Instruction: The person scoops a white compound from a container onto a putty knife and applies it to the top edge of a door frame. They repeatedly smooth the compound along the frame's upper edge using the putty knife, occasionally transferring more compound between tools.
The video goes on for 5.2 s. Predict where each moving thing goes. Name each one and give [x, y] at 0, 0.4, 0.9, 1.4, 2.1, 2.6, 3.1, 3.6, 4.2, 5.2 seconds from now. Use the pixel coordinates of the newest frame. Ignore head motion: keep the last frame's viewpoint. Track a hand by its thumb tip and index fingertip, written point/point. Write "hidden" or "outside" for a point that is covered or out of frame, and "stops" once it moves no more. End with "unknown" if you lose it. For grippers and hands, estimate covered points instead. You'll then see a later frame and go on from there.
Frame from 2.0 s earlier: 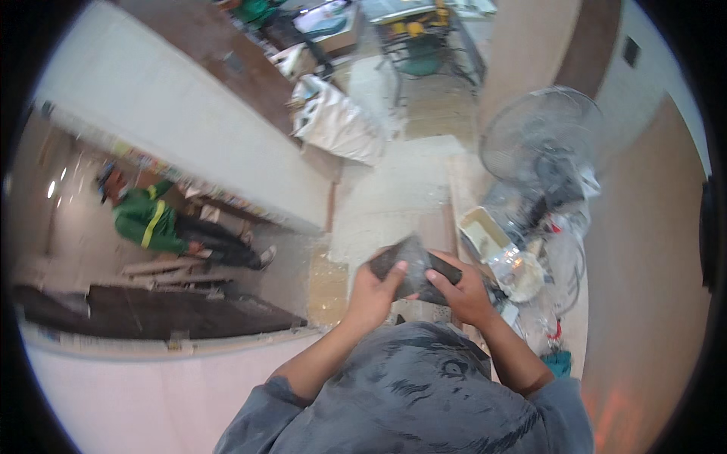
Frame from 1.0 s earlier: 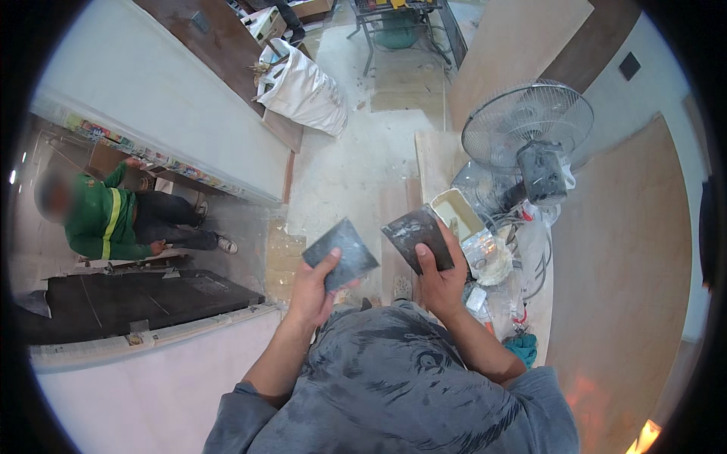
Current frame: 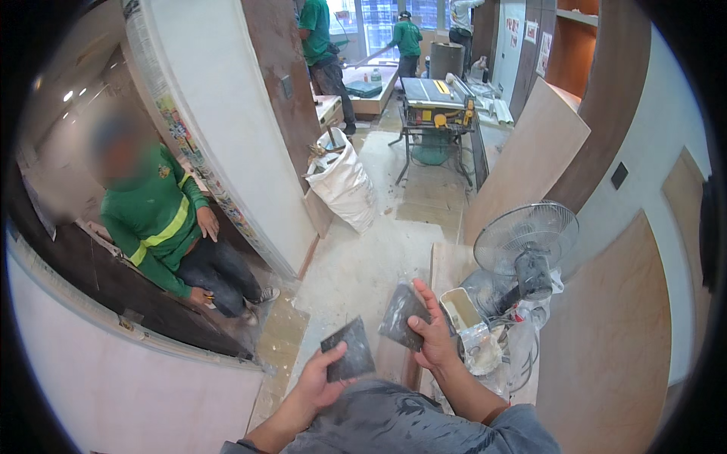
square steel putty knife: [349, 350] [280, 382] [232, 429] [226, 453] [221, 427] [224, 421] [232, 418] [239, 386] [293, 339] [336, 376]
square steel putty knife: [406, 316] [309, 362] [254, 396] [239, 442] [235, 418] [244, 419] [244, 411] [260, 392] [310, 340] [334, 383]
left hand: [341, 343]/[352, 334] [267, 381]/[284, 361] [222, 431]/[226, 413] outside/[219, 442] [214, 426]/[220, 417] [220, 418]/[224, 408] [229, 419]/[229, 408] [246, 391]/[244, 373] [307, 349]/[304, 331] [334, 382]/[350, 374]
right hand: [402, 321]/[405, 295] [317, 395]/[303, 354] [258, 408]/[247, 380] [233, 447]/[225, 433] [230, 424]/[220, 410] [238, 420]/[231, 404] [241, 418]/[237, 399] [253, 397]/[253, 369] [308, 339]/[308, 318] [346, 384]/[364, 372]

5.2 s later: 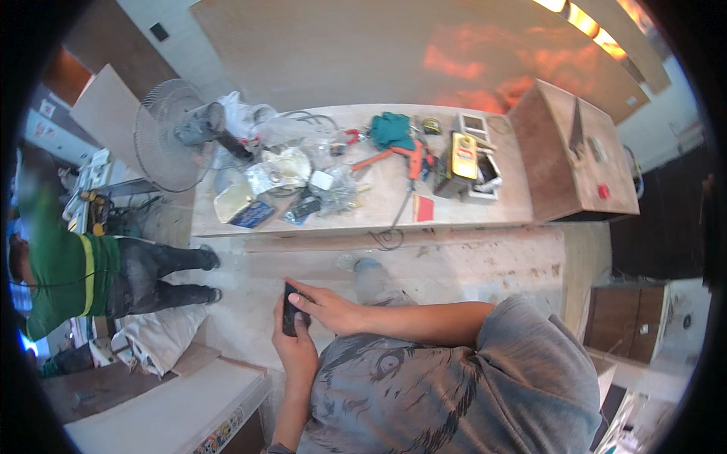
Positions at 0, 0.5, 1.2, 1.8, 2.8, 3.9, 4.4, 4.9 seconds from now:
square steel putty knife: [291, 310] [374, 325] [549, 307] [600, 322] [644, 312] hidden hidden [636, 410]
square steel putty knife: [302, 311] [381, 324] [549, 314] [595, 336] [639, 320] outside outside [605, 432]
small green bucket with white lid: hidden hidden hidden outside outside outside outside [608, 414]
left hand: [297, 311]/[287, 294] [383, 329]/[379, 309] [553, 314]/[551, 297] [600, 327]/[603, 318] [643, 317]/[643, 317] [623, 359]/[621, 360] [624, 368]/[619, 368] [635, 409]/[637, 405]
right hand: [291, 296]/[287, 279] [383, 324]/[377, 302] [555, 324]/[547, 298] [600, 336]/[590, 329] [644, 318]/[636, 320] outside outside [608, 437]/[599, 437]

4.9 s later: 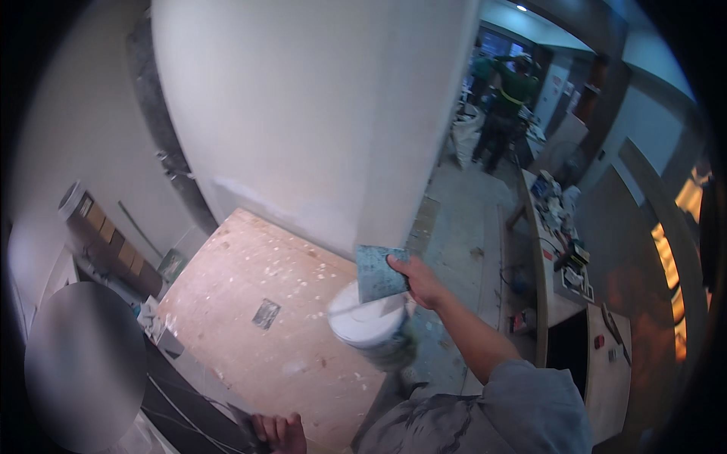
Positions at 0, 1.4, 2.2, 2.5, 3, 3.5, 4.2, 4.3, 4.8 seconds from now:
square steel putty knife: [248, 429] [506, 135] [463, 253] [459, 244] [442, 200] [487, 159] [522, 159] [523, 160] [534, 166]
square steel putty knife: [381, 274] [530, 248] [452, 217] [456, 220] [507, 216] [552, 196] [553, 189] stops
small green bucket with white lid: [373, 325] [522, 253] [448, 217] stops
left hand: [259, 428]/[264, 438] [506, 133]/[506, 144] [457, 252]/[460, 251] [454, 239]/[453, 247] [437, 197]/[442, 201] [485, 152]/[484, 159] [521, 153]/[519, 161] [522, 154]/[521, 161] [534, 164]/[533, 166]
right hand: [391, 253]/[382, 260] [535, 241]/[532, 254] [455, 212]/[456, 223] [456, 216]/[457, 225] [509, 215]/[510, 216] [552, 189]/[552, 189] [541, 180]/[542, 183] [544, 179]/[544, 182] [555, 178]/[555, 181]

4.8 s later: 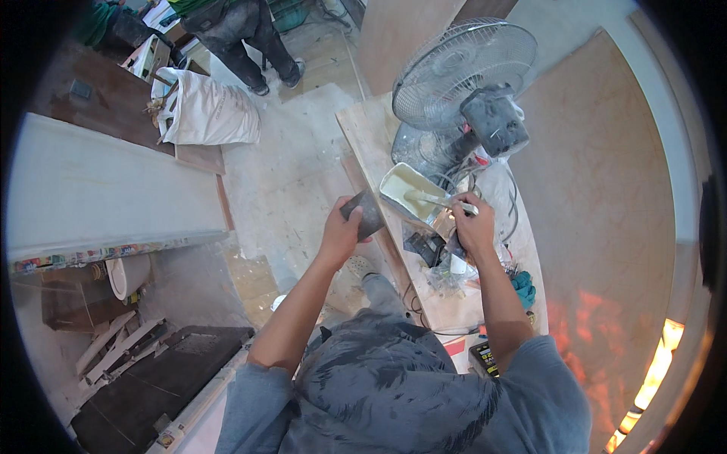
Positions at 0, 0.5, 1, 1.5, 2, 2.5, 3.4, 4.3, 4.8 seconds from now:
square steel putty knife: [363, 213] [394, 198] [397, 199] [397, 200] [390, 187] [244, 278] outside outside outside
square steel putty knife: [457, 244] [507, 249] [510, 244] [464, 243] [437, 243] [276, 249] [220, 354] [191, 385] [86, 423]
long putty-coated stirring stick: [442, 202] [471, 217] [475, 213] [445, 195] [440, 192] hidden hidden hidden hidden
left hand: [362, 207]/[362, 201] [387, 184]/[389, 187] [387, 185]/[392, 188] [386, 193]/[394, 199] [378, 176]/[387, 186] [220, 290]/[231, 274] outside outside outside
right hand: [456, 203]/[456, 199] [508, 225]/[501, 222] [510, 220]/[503, 219] [460, 202]/[465, 206] [444, 240]/[442, 224] [293, 263]/[266, 231] [236, 349]/[208, 357] [200, 387]/[183, 377] [91, 424]/[86, 423]

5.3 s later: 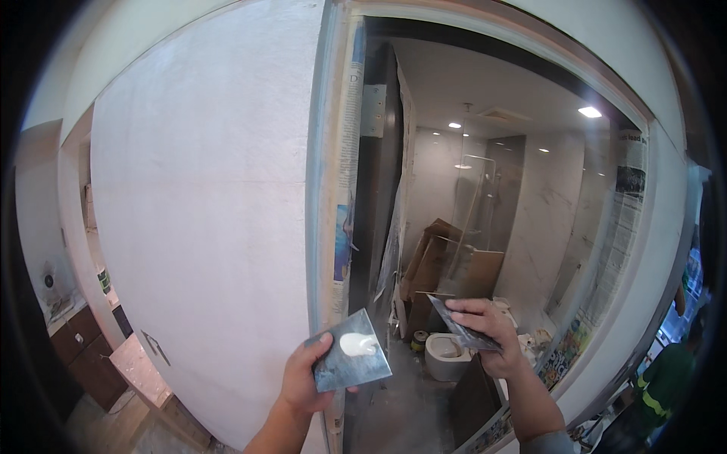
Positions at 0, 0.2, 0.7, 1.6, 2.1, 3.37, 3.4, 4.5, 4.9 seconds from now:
square steel putty knife: [348, 353] [340, 337] [347, 321] [296, 347] [289, 418] [265, 429] [265, 428] [261, 435] [260, 439]
square steel putty knife: [461, 325] [445, 314] [434, 318] [441, 89] [374, 2] outside outside outside outside
left hand: [322, 335]/[349, 331] [315, 316]/[340, 312] [324, 300]/[342, 298] [272, 337]/[290, 326] [266, 409]/[282, 400] [245, 423]/[261, 412] [245, 422]/[261, 412] [240, 429]/[257, 418] [241, 434]/[257, 424]
right hand: [464, 342]/[456, 316] [450, 335]/[433, 307] [440, 335]/[421, 321] [450, 117]/[427, 100] outside outside outside outside outside

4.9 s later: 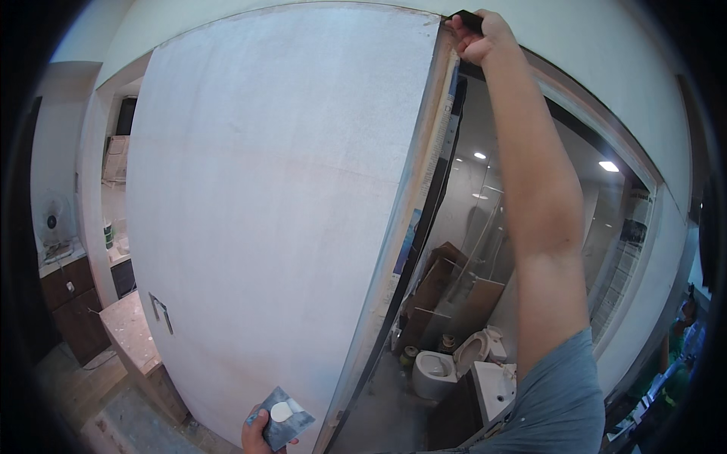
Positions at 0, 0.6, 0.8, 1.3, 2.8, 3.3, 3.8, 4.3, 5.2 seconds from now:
square steel putty knife: [279, 418] [314, 382] [339, 342] [325, 343] [304, 391] [297, 392] [294, 391] [291, 390] [292, 385]
square steel putty knife: [467, 22] [464, 230] [412, 348] [404, 336] [474, 39] [498, 49] [470, 34] [492, 45] [511, 37]
left hand: [261, 411]/[277, 402] [288, 370]/[307, 363] [304, 331]/[326, 325] [305, 328]/[323, 315] [279, 382]/[294, 371] [271, 382]/[288, 372] [267, 382]/[284, 371] [266, 380]/[283, 369] [266, 375]/[284, 368]
right hand: [475, 15]/[462, 14] [459, 249]/[465, 216] [403, 354]/[403, 339] [414, 339]/[389, 338] [485, 35]/[484, 34] [501, 44]/[499, 42] [478, 33]/[476, 34] [500, 40]/[497, 38] [524, 35]/[511, 29]

